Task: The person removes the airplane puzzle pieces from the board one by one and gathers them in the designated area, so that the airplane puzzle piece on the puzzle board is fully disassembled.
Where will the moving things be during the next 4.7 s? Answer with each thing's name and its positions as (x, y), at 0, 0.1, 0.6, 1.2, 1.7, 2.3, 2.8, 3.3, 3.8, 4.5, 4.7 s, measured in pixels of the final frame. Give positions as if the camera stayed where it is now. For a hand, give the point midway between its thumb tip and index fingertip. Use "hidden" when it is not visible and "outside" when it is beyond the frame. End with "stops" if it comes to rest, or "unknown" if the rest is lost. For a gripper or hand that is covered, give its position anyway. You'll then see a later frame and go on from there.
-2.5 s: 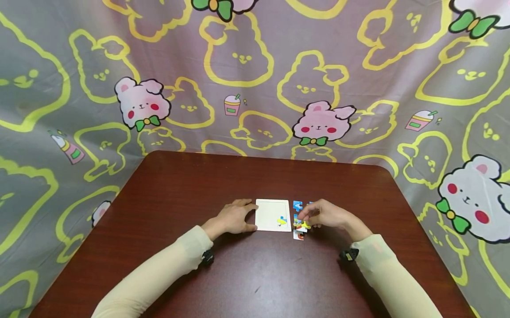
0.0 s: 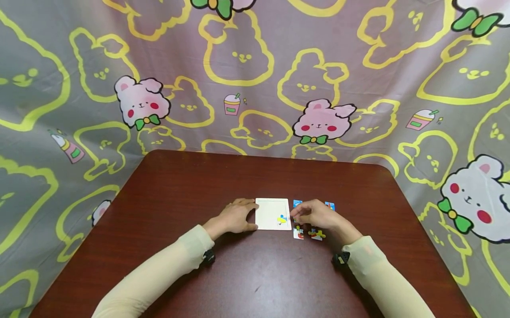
yellow, blue and white corner puzzle piece: (281, 220) (281, 220) (282, 220) (282, 220) (282, 221) (282, 219) (282, 219) (292, 220) (308, 224) (323, 228) (327, 230)
right hand: (294, 219) (292, 219) (284, 220) (283, 220) (283, 219) (283, 218) (284, 217) (295, 216) (310, 219) (324, 223) (328, 225)

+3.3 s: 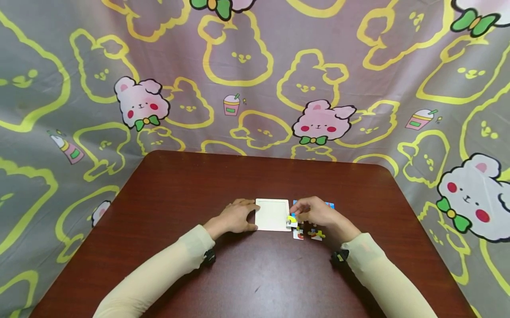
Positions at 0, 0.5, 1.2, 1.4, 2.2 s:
yellow, blue and white corner puzzle piece: (292, 221) (308, 225) (322, 229) (326, 231) (332, 236)
right hand: (294, 217) (309, 220) (324, 224) (327, 226) (332, 231)

